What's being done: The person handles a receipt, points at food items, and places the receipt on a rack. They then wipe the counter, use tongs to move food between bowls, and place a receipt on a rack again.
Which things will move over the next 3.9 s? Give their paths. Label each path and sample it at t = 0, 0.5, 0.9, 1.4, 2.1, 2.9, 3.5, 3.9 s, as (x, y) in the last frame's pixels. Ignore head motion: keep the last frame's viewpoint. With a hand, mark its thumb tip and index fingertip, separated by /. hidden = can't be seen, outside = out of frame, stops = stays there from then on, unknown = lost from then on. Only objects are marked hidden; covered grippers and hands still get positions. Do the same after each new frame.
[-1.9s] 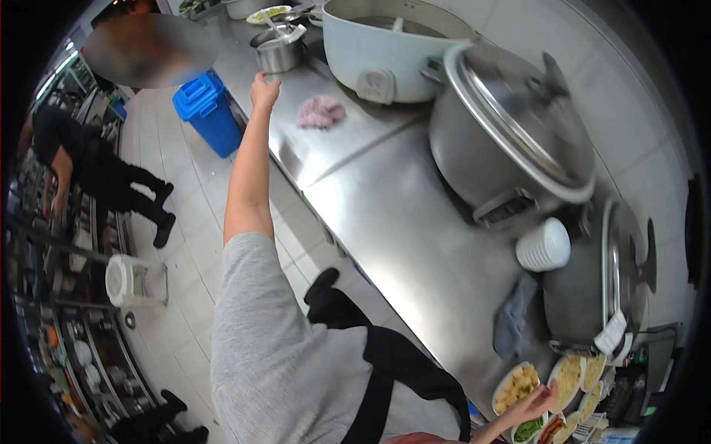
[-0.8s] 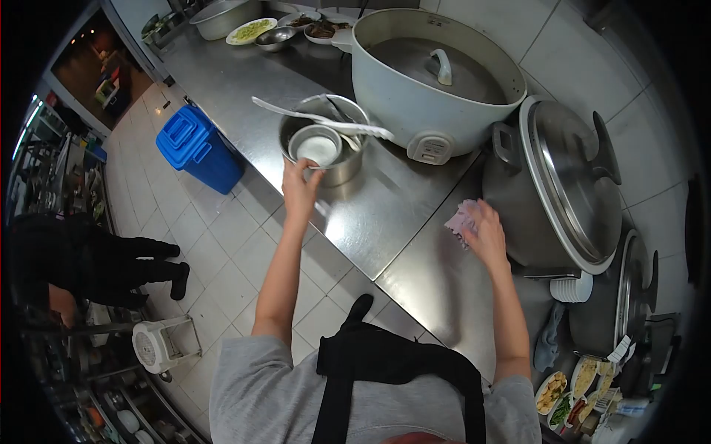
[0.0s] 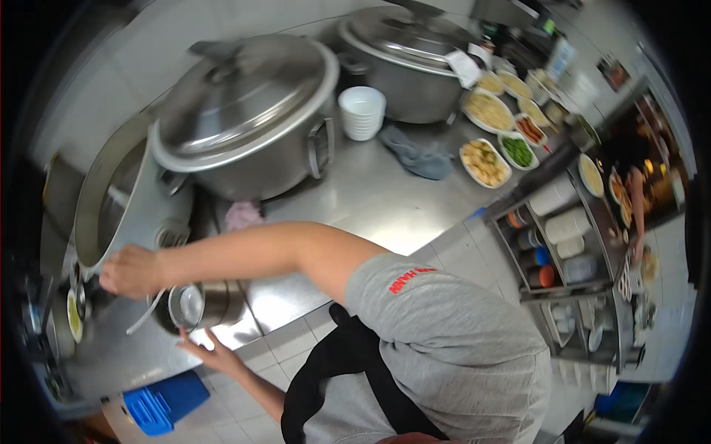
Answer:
metal tongs: (281, 294) (481, 245) (541, 163) (527, 133) hidden hidden hidden hidden
left hand: (205, 326)/(184, 326) (472, 231)/(468, 223) (530, 191)/(523, 175) (508, 150)/(503, 140) (519, 157)/(510, 158) stops
right hand: (129, 286)/(124, 279) (492, 253)/(489, 235) (546, 175)/(547, 171) (537, 140)/(536, 138) (526, 131)/(526, 132) (531, 141)/(531, 142) (533, 145)/(532, 145) (525, 134)/(524, 134)

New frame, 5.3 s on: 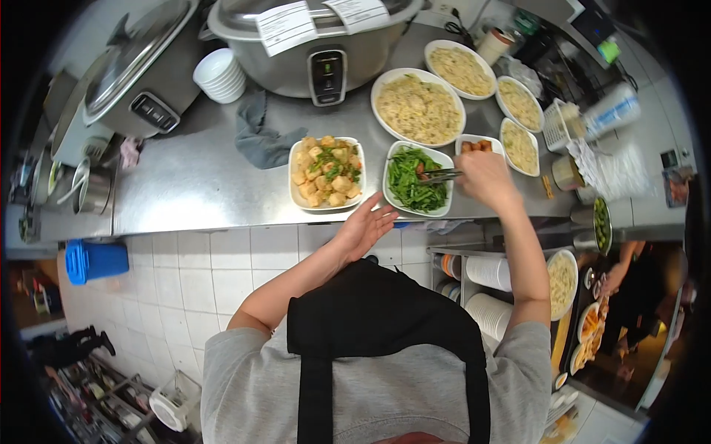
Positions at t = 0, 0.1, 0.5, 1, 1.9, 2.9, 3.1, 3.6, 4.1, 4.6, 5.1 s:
metal tongs: (439, 175) (451, 171) (356, 129) (317, 137) (347, 123) hidden hidden hidden hidden hidden hidden
gray cloth: (264, 137) (264, 137) (264, 137) (264, 137) (264, 137) (264, 137) (264, 134) (228, 196) (363, 333) (405, 332) (457, 346)
left hand: (375, 194)/(383, 192) (376, 199)/(382, 196) (285, 143)/(289, 132) (277, 138)/(287, 132) (288, 182)/(290, 174) (89, 202)/(92, 208) (78, 194)/(79, 197) (173, 188)/(182, 170) (362, 348)/(367, 344) (406, 344)/(414, 349) (478, 363)/(483, 369)
right hand: (465, 175)/(469, 170) (475, 173)/(479, 167) (375, 132)/(379, 124) (339, 133)/(345, 126) (366, 123)/(372, 117) (194, 160)/(191, 130) (227, 145)/(229, 131) (217, 200)/(217, 192) (387, 375)/(393, 366) (432, 372)/(434, 370) (512, 443)/outside

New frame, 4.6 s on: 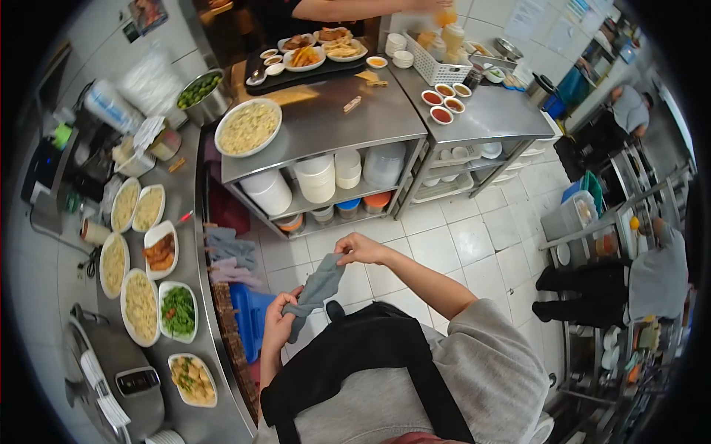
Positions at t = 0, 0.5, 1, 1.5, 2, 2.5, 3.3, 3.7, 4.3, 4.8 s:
gray cloth: (317, 289) (325, 227) (346, 195) (340, 181) (346, 168) (361, 154) (350, 154) stops
small cup of brown sauce: (461, 90) (462, 88) (466, 87) (389, 90) (376, 84) stops
wooden clothespin: (375, 83) (375, 83) (375, 83) (375, 83) (375, 83) (375, 83) (328, 113) (321, 107) stops
wooden clothespin with markings: (352, 104) (352, 104) (352, 104) (352, 104) (352, 104) (352, 104) (341, 118) stops
small white sauce dish: hidden (403, 55) (403, 55) (403, 55) (403, 55) (403, 55) (403, 55) (399, 57) (404, 58) (390, 75)
left hand: (294, 311)/(297, 302) (318, 210)/(326, 201) (335, 171)/(339, 162) (328, 158)/(335, 148) (340, 132)/(344, 134) (365, 111)/(356, 106) (341, 121)/(330, 107) (342, 120)/(324, 100) stops
right hand: (338, 261)/(339, 257) (461, 93)/(467, 83) (462, 91)/(468, 78) (391, 93)/(390, 77) (404, 84)/(409, 71) (418, 97)/(418, 89) (349, 96)/(351, 94) (403, 57)/(402, 57) (403, 56)/(404, 56) (417, 20)/(425, 15)

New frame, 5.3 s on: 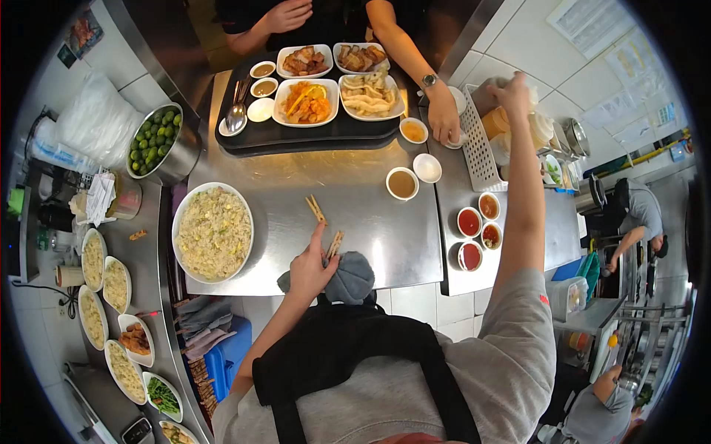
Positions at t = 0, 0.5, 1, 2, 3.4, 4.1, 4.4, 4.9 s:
gray cloth: (347, 277) (347, 277) (347, 277) (347, 277) (310, 307) (224, 383) (222, 410) outside
wooden clothespin: (315, 209) (315, 209) (315, 209) (315, 209) hidden (141, 243) hidden hidden
wooden clothespin with markings: (334, 245) (339, 238) (335, 236) hidden (272, 299) hidden hidden hidden
brown squeeze bottle: (492, 95) (456, 209) (449, 201) (459, 206) hidden hidden hidden hidden
left hand: (335, 255)/(320, 220) (335, 247)/(328, 200) (334, 247)/(326, 202) unknown
right hand: (489, 85)/(516, 72) (474, 191)/(515, 167) (432, 202)/(468, 181) (451, 210)/(463, 191) (298, 214)/(299, 194) (119, 260)/(125, 246) (147, 381)/(150, 376) (215, 420)/(217, 421)

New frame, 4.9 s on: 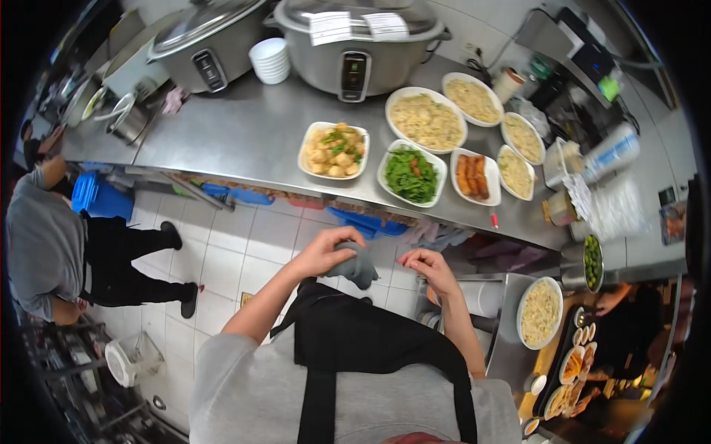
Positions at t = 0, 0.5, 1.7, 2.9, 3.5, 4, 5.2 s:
gray cloth: (354, 265) (356, 216) (335, 147) (345, 132) (367, 140) hidden hidden
square white bowl of tofu: (333, 151) (333, 151) (287, 154) (302, 134) (313, 125) (313, 125) hidden
left hand: (355, 251)/(362, 243) (290, 159)/(295, 146) (254, 145)/(275, 132) (280, 154)/(273, 140) (366, 185)/(380, 198) (591, 180)/(591, 171) (640, 271)/(653, 243)
right hand: (405, 263)/(400, 263) (369, 204)/(364, 203) (340, 138)/(337, 132) (364, 121)/(366, 113) (371, 199)/(388, 173) (524, 294)/(549, 283) (646, 287)/(660, 285)

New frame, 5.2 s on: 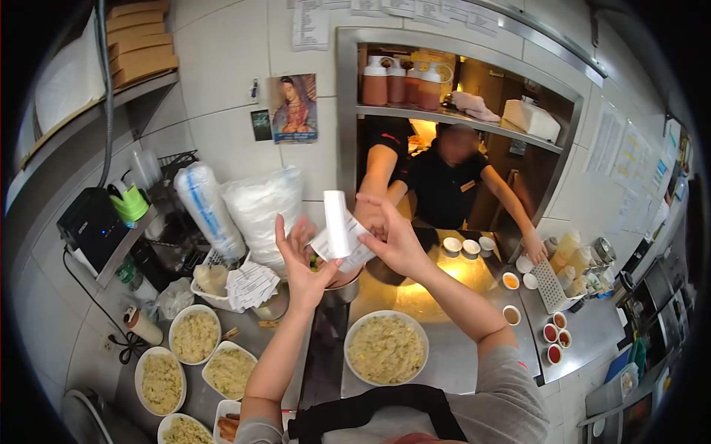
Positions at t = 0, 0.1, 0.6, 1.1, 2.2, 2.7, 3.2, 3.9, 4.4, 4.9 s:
long paper receipt: (337, 220) (337, 206) (459, 159) (489, 35) hidden hidden hidden hidden hidden hidden
short paper receipt: (347, 246) (376, 244) (423, 158) (398, 157) (544, 369) hidden hidden hidden hidden hidden
left hand: (338, 250)/(299, 216) (351, 241)/(325, 212) (399, 167)/(412, 163) (387, 159)/(374, 138) (530, 382)/(550, 352) unknown
right hand: (364, 233)/(363, 197) (391, 231)/(389, 201) (470, 145)/(471, 141) (503, 45)/(500, 37) (560, 400)/(562, 387) unknown

